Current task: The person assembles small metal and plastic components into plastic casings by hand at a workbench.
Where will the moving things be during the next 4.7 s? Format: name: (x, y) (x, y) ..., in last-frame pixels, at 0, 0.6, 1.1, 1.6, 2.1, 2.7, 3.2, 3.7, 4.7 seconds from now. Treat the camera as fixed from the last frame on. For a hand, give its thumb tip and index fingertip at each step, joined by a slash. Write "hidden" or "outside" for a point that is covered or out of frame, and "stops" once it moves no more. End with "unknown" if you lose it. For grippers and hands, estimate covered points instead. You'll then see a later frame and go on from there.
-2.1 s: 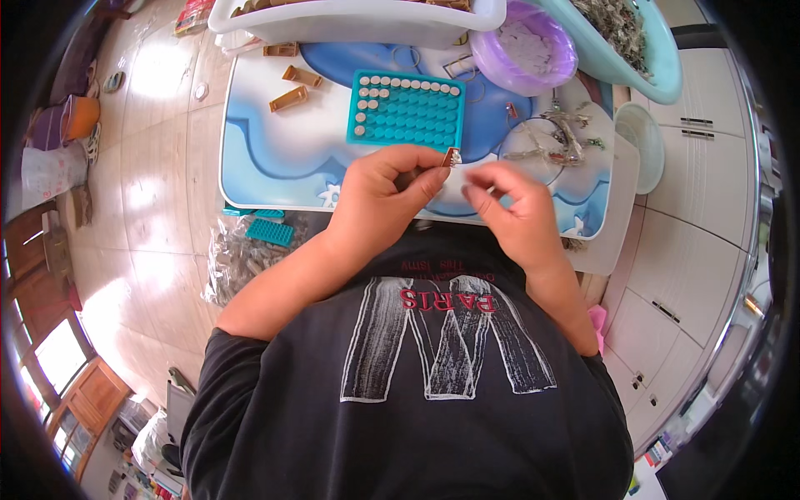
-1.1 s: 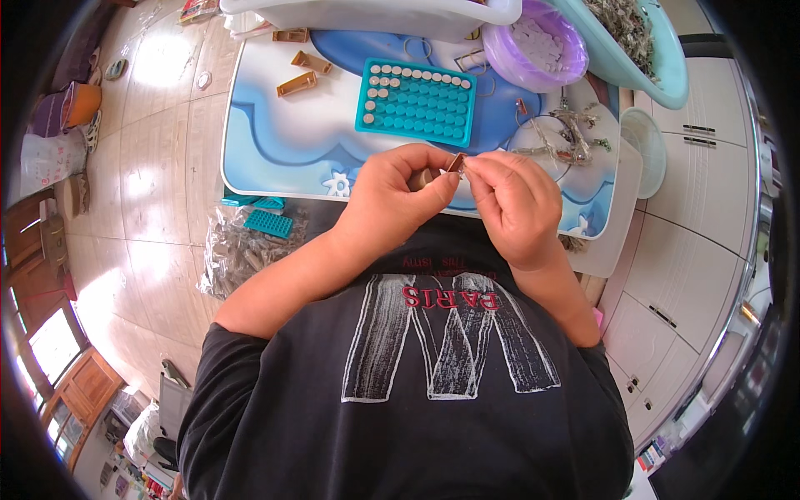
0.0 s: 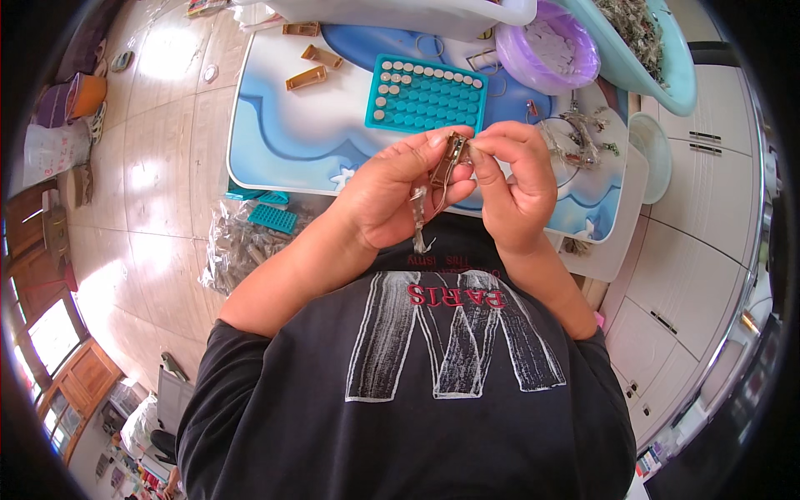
brown plastic casing half: (448, 160) (450, 170) (451, 176) (440, 151) (427, 146) (421, 156) (365, 143) (372, 137) (374, 136)
bundled wire with small circuit board: (421, 210) (413, 212) (435, 220) (424, 206) (430, 197) (412, 199) (372, 186) (373, 179) (378, 181)
silver button cell: (381, 101) (381, 101) (381, 101) (381, 101) (381, 101) (381, 101) (381, 101) (381, 101) (372, 119)
left hand: (436, 131)/(466, 131) (438, 138)/(463, 135) (449, 153)/(466, 151) (433, 130)/(441, 128) (415, 122)/(424, 118) (409, 135)/(421, 130) (347, 121)/(369, 116) (354, 115)/(371, 108) (360, 116)/(378, 113)
right hand: (475, 150)/(480, 143) (471, 152)/(476, 146) (466, 155)/(476, 152) (435, 184)/(466, 164) (446, 186)/(452, 171) (428, 187)/(425, 168) (397, 117)/(389, 110) (385, 126)/(384, 117) (384, 127)/(383, 116)

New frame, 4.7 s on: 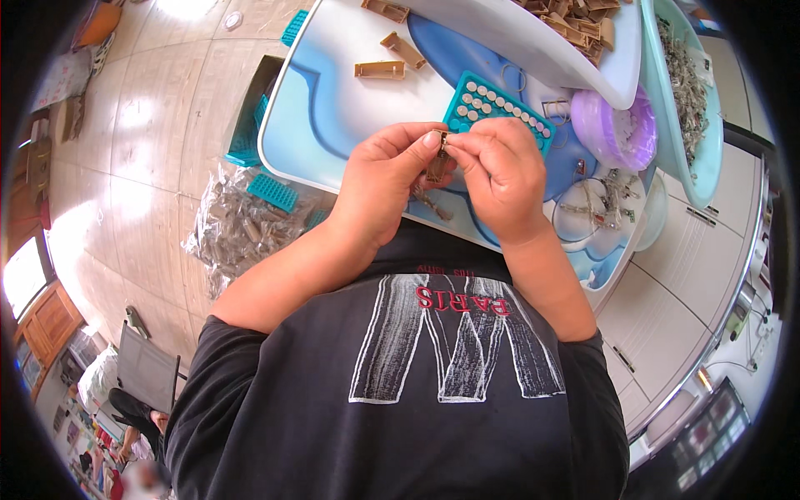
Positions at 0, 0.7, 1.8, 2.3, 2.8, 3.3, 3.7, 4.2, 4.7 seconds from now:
brown plastic casing half: (438, 156) (439, 155) (430, 164) (429, 159) (464, 160) (478, 173) (491, 193) (495, 203) (495, 208)
brown plastic casing half: (379, 70) (379, 70) (379, 70) (458, 98) (496, 218) (507, 227) (525, 189) (518, 208) (504, 208)
bundled wire with small circuit board: (431, 204) (431, 202) (431, 210) (430, 204) (465, 198) (468, 219) (474, 237) (478, 252) (475, 248)
left hand: (431, 132)/(445, 130) (432, 131)/(446, 129) (432, 135)/(447, 138) (424, 128)/(437, 134) (464, 133)/(472, 126) (484, 146)/(490, 140) (500, 165)/(510, 162) (502, 168)/(511, 170) (497, 161)/(523, 175)
right hand: (453, 152)/(459, 142) (474, 130)/(483, 124) (407, 81)/(405, 63) (451, 106)/(453, 90) (494, 207)/(494, 199) (499, 228)/(502, 210) (516, 201)/(531, 179) (497, 235)/(547, 168) (495, 233)/(539, 159)

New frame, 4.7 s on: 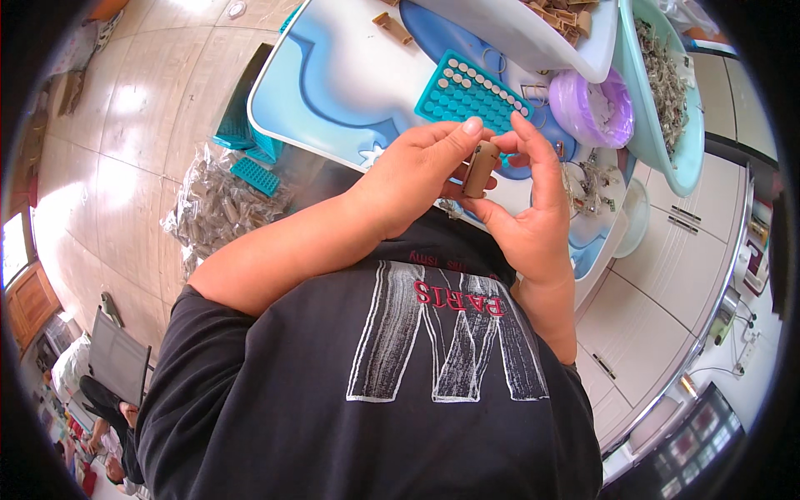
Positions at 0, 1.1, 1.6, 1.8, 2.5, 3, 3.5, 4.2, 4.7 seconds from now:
brown plastic casing half: (472, 170) (488, 160) (465, 141) (466, 143) (477, 150) (475, 172) (499, 164) (480, 155) (474, 159)
brown plastic casing half: (481, 169) (492, 158) (468, 140) (469, 142) (480, 151) (476, 172) (500, 164) (481, 156) (476, 159)
left hand: (474, 119)/(501, 143) (488, 179)/(498, 121) (456, 118)/(469, 106) (457, 120)/(467, 108) (472, 126)/(488, 109) (483, 163)/(480, 107) (495, 190)/(505, 123) (488, 147)/(494, 135) (471, 135)/(486, 137)
right hand: (473, 197)/(515, 118) (498, 159)/(494, 144) (468, 177)/(481, 179) (469, 177)/(481, 181) (470, 175)/(480, 183) (491, 167)/(490, 137) (492, 172)/(499, 147) (590, 94)/(588, 82) (611, 117)/(611, 103)

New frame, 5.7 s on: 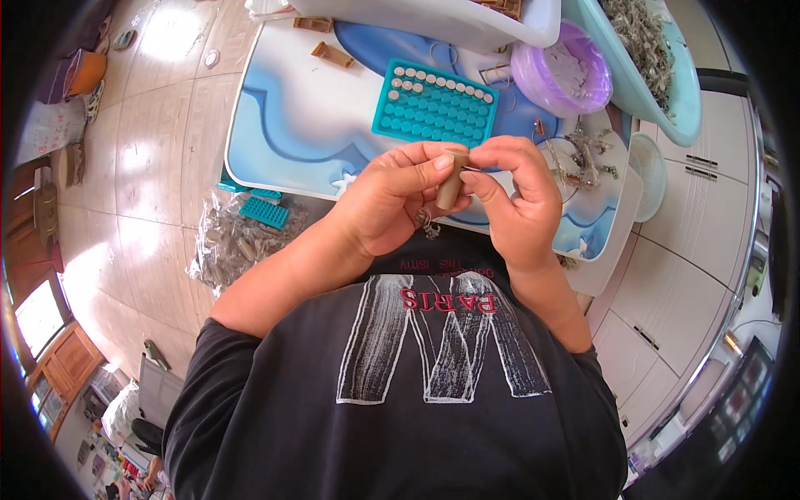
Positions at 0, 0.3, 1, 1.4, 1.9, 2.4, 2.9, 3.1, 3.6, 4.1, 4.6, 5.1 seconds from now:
brown plastic casing half: (450, 181) (453, 182) (449, 185) (620, 210) (608, 249) hidden hidden hidden hidden hidden hidden hidden
brown plastic casing half: (451, 181) (454, 182) (450, 185) (620, 210) (608, 249) hidden hidden hidden hidden hidden hidden hidden
brown plastic casing half: (312, 24) (312, 24) (312, 24) (312, 24) (314, 39) (305, 61) hidden hidden hidden hidden (419, 179) (388, 151)
bundled wire with small circuit board: (428, 225) (427, 226) (413, 227) (550, 244) hidden hidden hidden hidden hidden hidden hidden hidden
bundled wire with small circuit board: (553, 173) (553, 173) (553, 173) (553, 173) (553, 173) (553, 173) (644, 167) (650, 172) (453, 244) (469, 178) (470, 173) (433, 241)
small white plastic tab: (470, 169) (472, 163) (470, 171) (641, 201) hidden hidden hidden hidden hidden hidden hidden hidden
left hand: (449, 155)/(480, 162) (452, 156)/(481, 164) (447, 152)/(467, 165) (341, 55)/(339, 43) (305, 43)/(306, 22) (303, 71)/(298, 57) (398, 139)/(397, 151) (446, 161)/(456, 185) (468, 170)/(488, 170) (457, 163)/(470, 171) (466, 184)/(464, 176) (401, 95)/(416, 92)
right hand: (471, 170)/(482, 163) (473, 170)/(482, 164) (471, 174)/(479, 156) (644, 217)/(630, 187) (621, 251)/(616, 251) (564, 195)/(569, 181) (650, 166)/(645, 157) (661, 178)/(656, 163) (467, 258)/(468, 243) (481, 184)/(485, 171) (483, 183)/(491, 174) (484, 182)/(490, 176)

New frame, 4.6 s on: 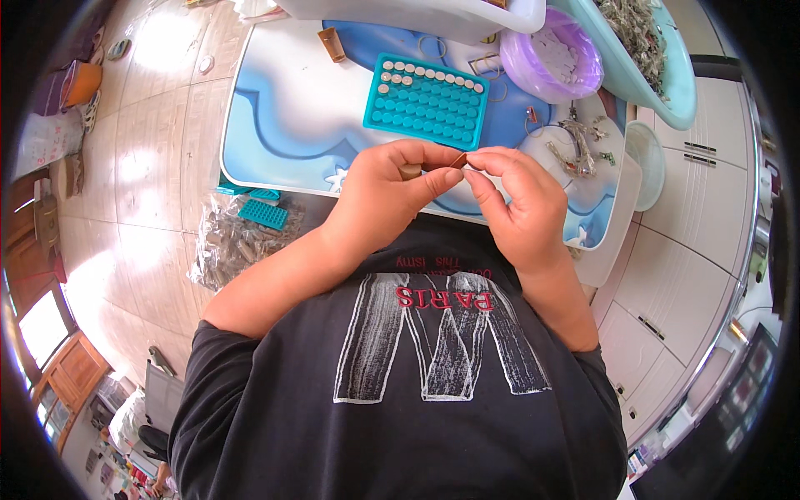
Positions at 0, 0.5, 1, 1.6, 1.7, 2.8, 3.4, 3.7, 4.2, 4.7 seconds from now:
brown plastic casing half: (410, 170) (377, 144) (427, 159) (429, 161) (424, 158) (409, 135) (406, 145) (404, 157) (354, 124) (358, 121)
bundled wire with small circuit board: (460, 161) (425, 231) (395, 220) (398, 225) (397, 224) (409, 194) (402, 196) (384, 189) (358, 177) (358, 175)
silver button cell: (408, 80) (408, 80) (408, 80) (408, 80) (408, 80) (408, 80) (408, 80) (408, 80) (412, 81) (365, 108)
left hand: (458, 173)/(456, 166) (387, 87)/(404, 84) (408, 112)/(455, 122) (426, 135)/(447, 123) (423, 132)/(442, 120) (401, 113)/(416, 98) (399, 127)/(415, 115) (400, 138)/(418, 128) (348, 108)/(365, 101) (355, 108)/(370, 101)
right hand: (474, 171)/(482, 162) (475, 170)/(481, 163) (447, 144)/(454, 136) (451, 140)/(457, 125) (451, 141)/(461, 124) (421, 172)/(422, 157) (422, 164)/(419, 148) (421, 137)/(422, 127) (419, 85)/(421, 76) (378, 113)/(386, 106)

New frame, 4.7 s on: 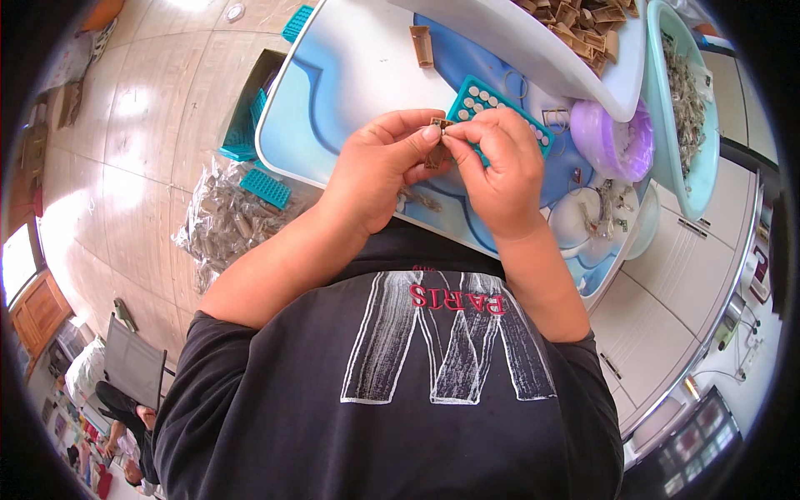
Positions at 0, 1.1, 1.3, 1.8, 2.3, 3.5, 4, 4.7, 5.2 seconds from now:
brown plastic casing half: (422, 46) (422, 46) (422, 46) (422, 46) (422, 46) (473, 178) (517, 222) (495, 216) (511, 213)
brown plastic casing half: (436, 144) (432, 146) (435, 144) (435, 143) (432, 148) (456, 178) (484, 204) (489, 211) (508, 211)
bundled wire with small circuit board: (419, 199) (421, 201) (421, 200) (421, 199) (421, 203) (443, 227) (464, 255) (461, 256) hidden
silver button cell: (464, 114) (438, 130) (442, 132) hidden hidden hidden hidden hidden hidden
silver button cell: (479, 107) (479, 107) (474, 102) (449, 122) (438, 130) hidden hidden hidden hidden
left hand: (431, 125)/(441, 118) (428, 126)/(441, 122) (432, 125)/(443, 122) (431, 124)/(442, 118) (430, 124)/(443, 121) (459, 143)/(478, 149) (493, 175)/(509, 178) (491, 167)/(515, 188) (506, 229)/(514, 163)
right hand: (453, 139)/(466, 136) (448, 142)/(454, 133) (478, 111)/(482, 99) (458, 128)/(469, 123) (443, 135)/(451, 130) (475, 207)/(493, 160) (503, 240)/(542, 199) (492, 236)/(516, 193) (509, 234)/(528, 192)

